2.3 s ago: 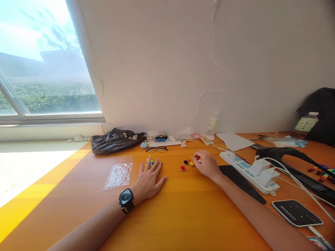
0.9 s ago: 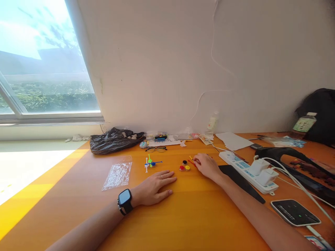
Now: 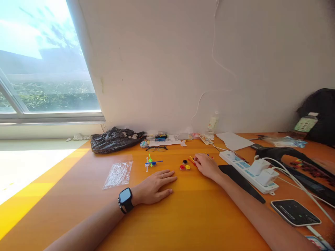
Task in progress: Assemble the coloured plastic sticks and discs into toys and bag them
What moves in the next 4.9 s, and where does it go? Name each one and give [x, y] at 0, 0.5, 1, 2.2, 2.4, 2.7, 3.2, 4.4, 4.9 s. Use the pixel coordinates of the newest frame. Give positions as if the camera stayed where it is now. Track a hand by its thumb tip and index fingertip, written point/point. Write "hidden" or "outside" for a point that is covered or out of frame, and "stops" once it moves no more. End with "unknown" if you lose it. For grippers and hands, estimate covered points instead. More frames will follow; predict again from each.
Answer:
yellow plastic disc: [188, 167] [188, 167] [188, 167] [173, 173] [170, 179] [169, 179] [170, 179] hidden [167, 184]
yellow plastic stick: [192, 159] [191, 154] [186, 156] [174, 164] [170, 170] [172, 168] [172, 169] [175, 175] [173, 174]
left hand: [172, 192]/[178, 178] [172, 193]/[179, 178] [172, 193]/[179, 178] [170, 181]/[172, 171] [172, 182]/[171, 182] [172, 182]/[168, 186] [171, 183]/[164, 185] [167, 181]/[169, 187] [171, 186]/[170, 177]
right hand: [196, 161]/[196, 163] [193, 155]/[193, 157] [190, 163]/[187, 164] [178, 174]/[176, 172] [172, 181]/[170, 178] [173, 180]/[171, 177] [174, 177]/[173, 179] [179, 176]/[172, 178] [176, 175]/[173, 177]

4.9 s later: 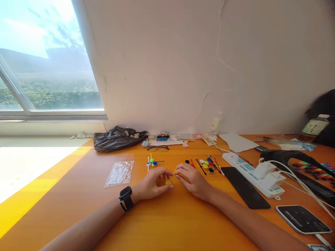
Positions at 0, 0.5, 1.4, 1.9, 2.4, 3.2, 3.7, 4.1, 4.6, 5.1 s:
yellow plastic stick: [174, 175] [172, 176] [171, 175] [172, 176] [173, 178] [172, 181] [172, 182] [173, 180] stops
left hand: [172, 187]/[172, 178] [169, 177]/[163, 184] [167, 174]/[162, 181] [168, 177]/[167, 182] [169, 180]/[170, 183] [164, 182]/[167, 186] [163, 187]/[166, 189] [166, 187]/[170, 186] [169, 186]/[172, 183] [169, 185]/[173, 182]
right hand: [178, 176]/[174, 178] [176, 178]/[174, 181] [178, 176]/[174, 179] [176, 178]/[174, 180] [175, 180]/[174, 182] [176, 183]/[172, 185] [176, 184]/[172, 185] [178, 179]/[175, 182] [179, 177]/[176, 179] [177, 179]/[174, 180]

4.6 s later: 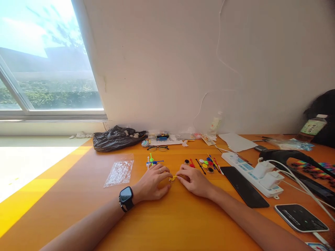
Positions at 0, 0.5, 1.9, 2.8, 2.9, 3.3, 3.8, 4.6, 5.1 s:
yellow plastic disc: [172, 179] [171, 179] [173, 179] [173, 183] [173, 183] [173, 183] [173, 183] [173, 183] [178, 186]
yellow plastic stick: [174, 177] [174, 177] [177, 177] [173, 181] [173, 181] [173, 181] [173, 181] [173, 181] [180, 186]
left hand: [169, 185]/[172, 182] [169, 185]/[173, 182] [169, 185]/[174, 182] [167, 175]/[170, 172] [170, 179]/[172, 174] [175, 199]/[181, 177] [175, 198]/[173, 162] [170, 182]/[171, 162] [170, 180]/[171, 180]
right hand: [179, 177]/[176, 179] [177, 179]/[173, 180] [180, 169]/[180, 174] [183, 160]/[194, 178] [185, 160]/[193, 176] [194, 152]/[196, 168] [190, 155]/[192, 170] [188, 158]/[190, 173] [183, 163]/[187, 179]

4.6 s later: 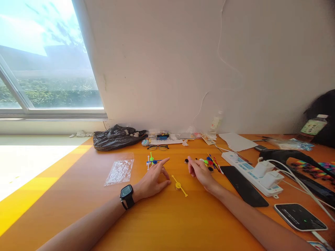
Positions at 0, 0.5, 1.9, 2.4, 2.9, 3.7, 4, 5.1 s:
yellow plastic disc: [178, 185] [178, 186] hidden [160, 165] stops
yellow plastic stick: [180, 186] [180, 185] hidden [162, 165] [161, 164] [165, 164] stops
red plastic disc: [191, 165] [191, 165] [191, 165] [191, 165] hidden hidden [177, 178] [172, 181]
red plastic stick: [192, 161] [192, 161] [192, 161] [192, 161] [191, 162] [191, 163] [177, 175] [179, 185]
left hand: [170, 182]/[172, 161] [170, 179]/[171, 179] [165, 171]/[163, 176] [162, 171]/[164, 167] [161, 166]/[158, 162] [159, 165]/[160, 162] [166, 173]/[169, 169] [171, 186]/[172, 186]
right hand: [188, 157]/[190, 173] [184, 162]/[187, 178] [182, 164]/[186, 181] [177, 179]/[188, 186] [185, 168]/[186, 166] [192, 164]/[190, 166] [178, 178]/[176, 176] [181, 179]/[180, 180]

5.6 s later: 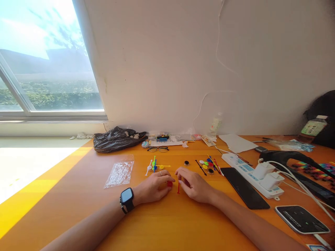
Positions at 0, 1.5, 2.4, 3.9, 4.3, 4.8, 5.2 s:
red plastic stick: [178, 186] [176, 168] [175, 173] [173, 183] [172, 182] [170, 183] [168, 185]
left hand: [170, 186]/[174, 187] [170, 183]/[172, 182] [176, 188]/[174, 178] [171, 185]/[173, 183] [169, 184]/[175, 182] [170, 183]/[172, 183] [169, 185]/[171, 188]
right hand: [182, 183]/[179, 182] [181, 173]/[175, 170] [179, 173]/[178, 177] [176, 184]/[174, 187] [176, 183]/[175, 186] stops

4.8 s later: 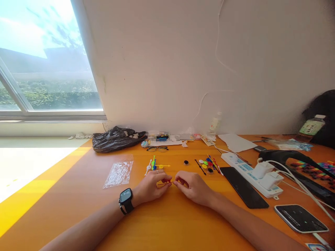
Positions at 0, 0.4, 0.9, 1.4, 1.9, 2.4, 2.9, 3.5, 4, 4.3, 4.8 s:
red plastic disc: [166, 181] [168, 183] [171, 181] [171, 174] [167, 170] [155, 156] [154, 159] [149, 154] [145, 157] [148, 159] hidden
red plastic stick: [170, 183] [167, 185] [173, 180] [172, 176] [168, 171] [157, 156] [156, 160] [150, 154] [148, 158] [150, 159] [155, 160]
left hand: [169, 183]/[172, 182] [169, 185]/[170, 187] [171, 185]/[174, 185] [171, 177]/[172, 175] [168, 172]/[169, 171] [157, 159]/[156, 157] [156, 158]/[154, 158] [151, 156]/[151, 153] [148, 158]/[148, 158] [148, 159]/[147, 159] [158, 166]/[155, 158]
right hand: [175, 182]/[177, 185] [175, 183]/[176, 185] [178, 179]/[174, 182] [182, 172]/[177, 160] [186, 180]/[190, 184] [185, 182]/[185, 188] [184, 184]/[182, 191] stops

